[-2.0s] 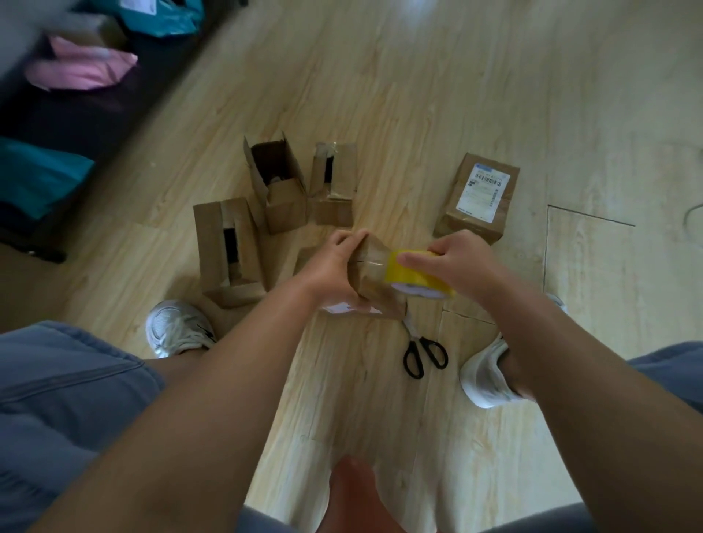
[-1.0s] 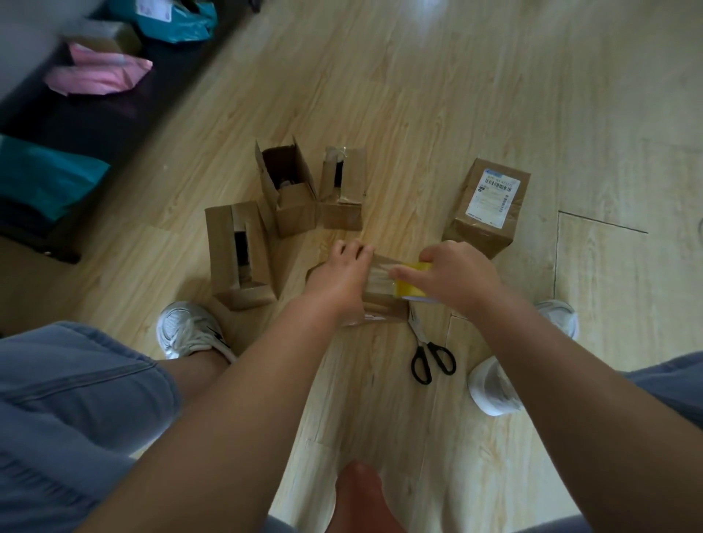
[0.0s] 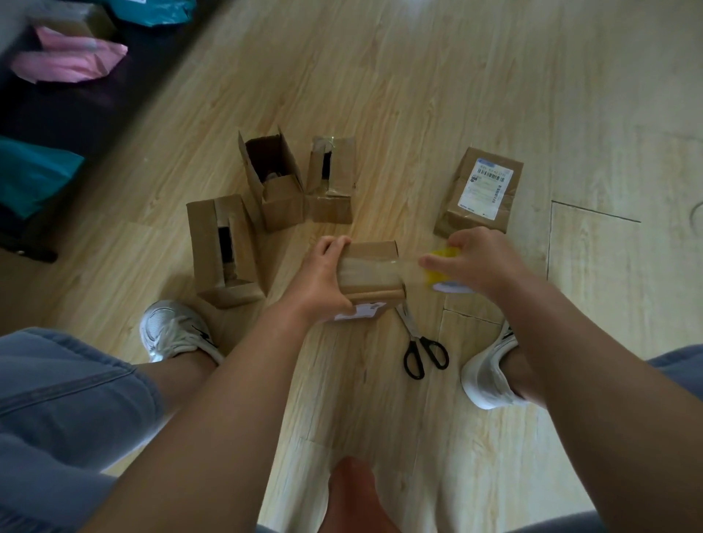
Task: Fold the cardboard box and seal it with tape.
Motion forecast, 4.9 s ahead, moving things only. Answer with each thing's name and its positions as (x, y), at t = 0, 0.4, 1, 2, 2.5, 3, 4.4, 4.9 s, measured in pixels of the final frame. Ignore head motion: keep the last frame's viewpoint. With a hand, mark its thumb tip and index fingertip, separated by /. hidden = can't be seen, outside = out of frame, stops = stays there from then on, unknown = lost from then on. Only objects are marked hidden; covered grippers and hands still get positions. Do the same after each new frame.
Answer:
cardboard box with shipping label: (362, 277) (356, 276) (349, 277) (331, 276) (350, 267) (358, 268) (349, 270) (351, 267)
yellow tape roll: (448, 270) (432, 275) (409, 287) (398, 288) (424, 276) (434, 265) (390, 253) (410, 246)
left hand: (357, 310)/(351, 236) (350, 310)/(344, 238) (379, 270)/(365, 233) (368, 304)/(355, 227) (348, 294)/(344, 217) (342, 296)/(331, 220) (319, 314)/(312, 266) (318, 320)/(308, 268)
right hand: (420, 252)/(443, 248) (407, 258)/(431, 256) (389, 268)/(414, 266) (377, 279)/(398, 290) (389, 265)/(428, 275) (401, 256)/(439, 266) (361, 245)/(391, 247) (387, 241)/(423, 241)

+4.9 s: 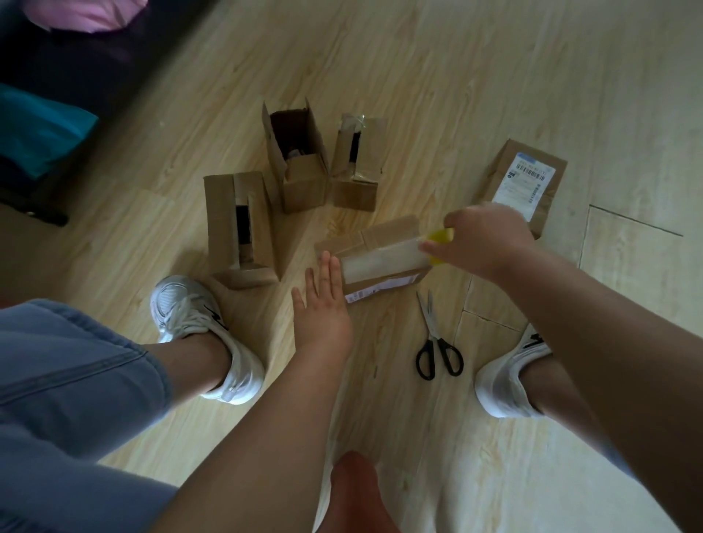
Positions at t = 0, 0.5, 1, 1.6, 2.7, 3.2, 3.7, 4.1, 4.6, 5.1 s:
cardboard box with shipping label: (373, 259) (376, 257) (377, 257) (377, 253) (350, 249) stops
yellow tape roll: (443, 245) (449, 241) (455, 241) (451, 235) (435, 228) (424, 232) (440, 235) stops
left hand: (334, 312)/(328, 256) (336, 312)/(331, 257) (340, 315)/(335, 257) (343, 312)/(333, 256) (371, 286)/(363, 239) (372, 284)/(387, 233) (389, 270)/(389, 233) (369, 280)/(387, 233) (362, 283)/(386, 232) (380, 269)/(390, 232)
right hand: (418, 237)/(456, 240) (428, 237)/(460, 239) (429, 235)/(462, 239) (428, 236)/(454, 236) (421, 232)/(426, 229) (413, 236)/(418, 232) (443, 228)/(450, 216) (438, 337)/(449, 345) (435, 355)/(443, 359) (414, 348)/(422, 359)

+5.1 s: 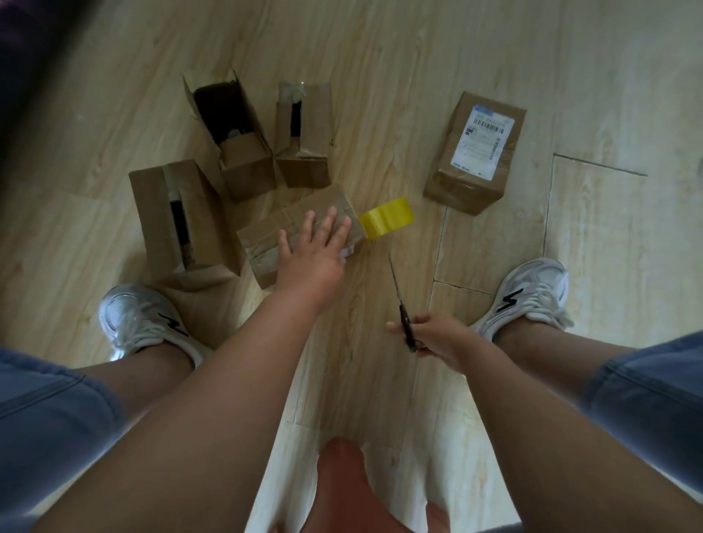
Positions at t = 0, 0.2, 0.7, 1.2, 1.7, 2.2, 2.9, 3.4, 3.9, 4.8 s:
black-handled scissors: (403, 310) (397, 295) (401, 267) (386, 254) (387, 253) (387, 252) (430, 263) (412, 272) (385, 285) (385, 285)
left hand: (338, 251)/(344, 210) (327, 257)/(344, 209) (322, 259)/(340, 207) (326, 259)/(340, 207) (326, 259)/(341, 209) (326, 259)/(341, 209) (325, 261)/(341, 208) (322, 240)/(341, 209) (319, 240)/(319, 204) (325, 239)/(321, 207)
right hand: (383, 329)/(394, 337) (381, 301)/(384, 330) (391, 268)/(398, 301) (366, 257)/(378, 286) (369, 272)/(386, 278) (369, 259)/(387, 284) (412, 272)/(418, 290) (419, 296)/(422, 308) (360, 222)/(360, 215) (359, 235)/(358, 234)

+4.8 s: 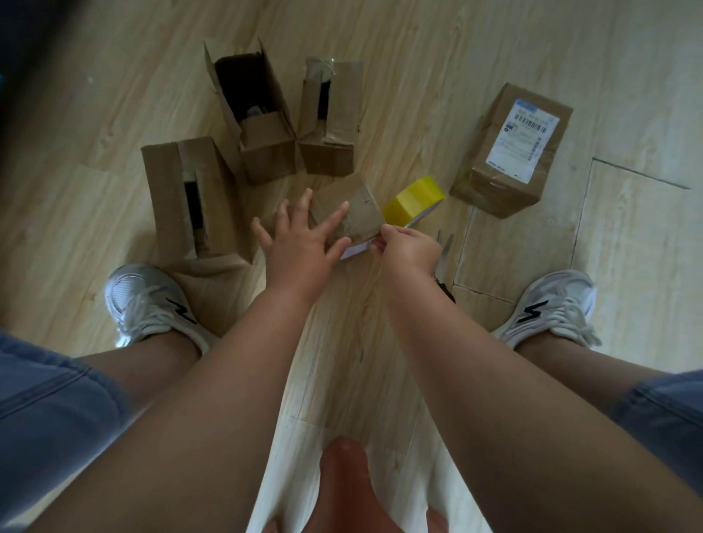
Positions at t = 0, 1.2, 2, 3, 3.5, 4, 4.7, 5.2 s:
cardboard box with shipping label: (333, 222) (323, 257) (348, 270) (352, 287) (342, 251) (361, 248) (339, 246) (368, 245)
left hand: (347, 235)/(345, 199) (315, 244)/(295, 215) (324, 252)/(305, 250) (332, 308)/(336, 256) (322, 240)/(311, 242) (363, 239)/(332, 233) (328, 244)/(348, 247) (320, 243)/(316, 232)
right hand: (382, 232)/(383, 232) (336, 278)/(343, 263) (364, 278)/(380, 261) (375, 329)/(377, 261) (391, 279)/(391, 247) (367, 268)/(392, 214) (384, 246)/(387, 245) (386, 263)/(405, 237)

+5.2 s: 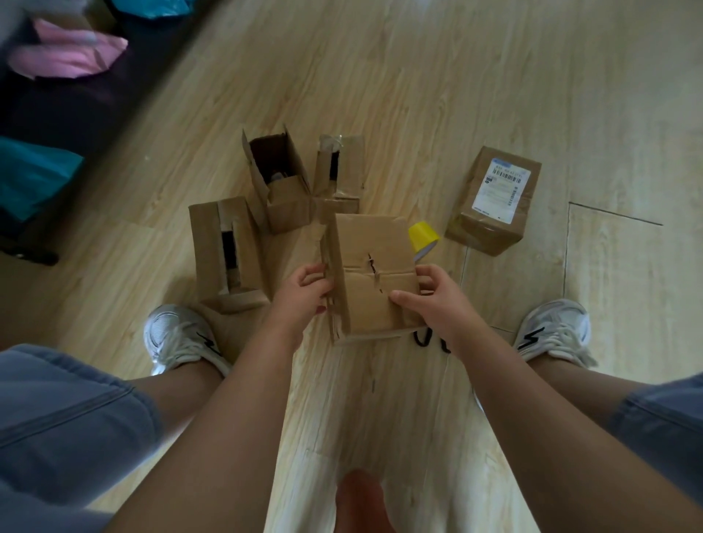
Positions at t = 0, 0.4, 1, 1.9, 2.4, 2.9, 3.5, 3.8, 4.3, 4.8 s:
cardboard box with shipping label: (373, 276) (358, 288) (358, 299) stops
yellow tape roll: (422, 240) (422, 240) (422, 240) (413, 227) (424, 244) (399, 261) (408, 292) (384, 308) (397, 328) (393, 319)
left hand: (333, 277)/(329, 268) (341, 294)/(339, 302) (326, 279)/(302, 272) (364, 244)/(358, 226) (407, 232)/(401, 214) (377, 226)/(378, 226) (340, 222)/(346, 224) (312, 226)/(319, 228) (296, 246)/(300, 246) (304, 253)/(305, 254)
right hand: (389, 291)/(405, 270) (388, 295)/(391, 256) (428, 267)/(419, 242) (413, 236)/(428, 202) (400, 242)/(431, 211) (375, 274)/(398, 231) (372, 284)/(403, 302) (372, 288)/(377, 302) (381, 298)/(404, 325) (378, 292)/(408, 322)

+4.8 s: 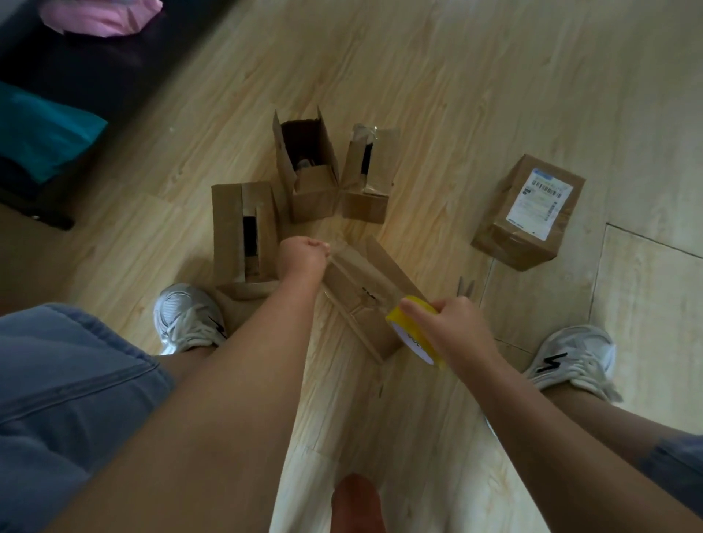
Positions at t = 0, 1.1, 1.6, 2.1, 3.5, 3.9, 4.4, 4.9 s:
yellow tape roll: (415, 330) (409, 330) (413, 337) (443, 369) (421, 360) stops
left hand: (326, 247)/(328, 249) (324, 241)/(321, 230) (343, 265)/(348, 245) (343, 266)/(341, 250) (376, 322)/(366, 284) (376, 328)/(379, 292) (361, 309)/(350, 271) (371, 322)/(378, 287)
right hand: (402, 299)/(430, 335) (394, 294)/(410, 326) (397, 296)/(431, 333) (421, 332)/(444, 360) (416, 331)/(430, 362) stops

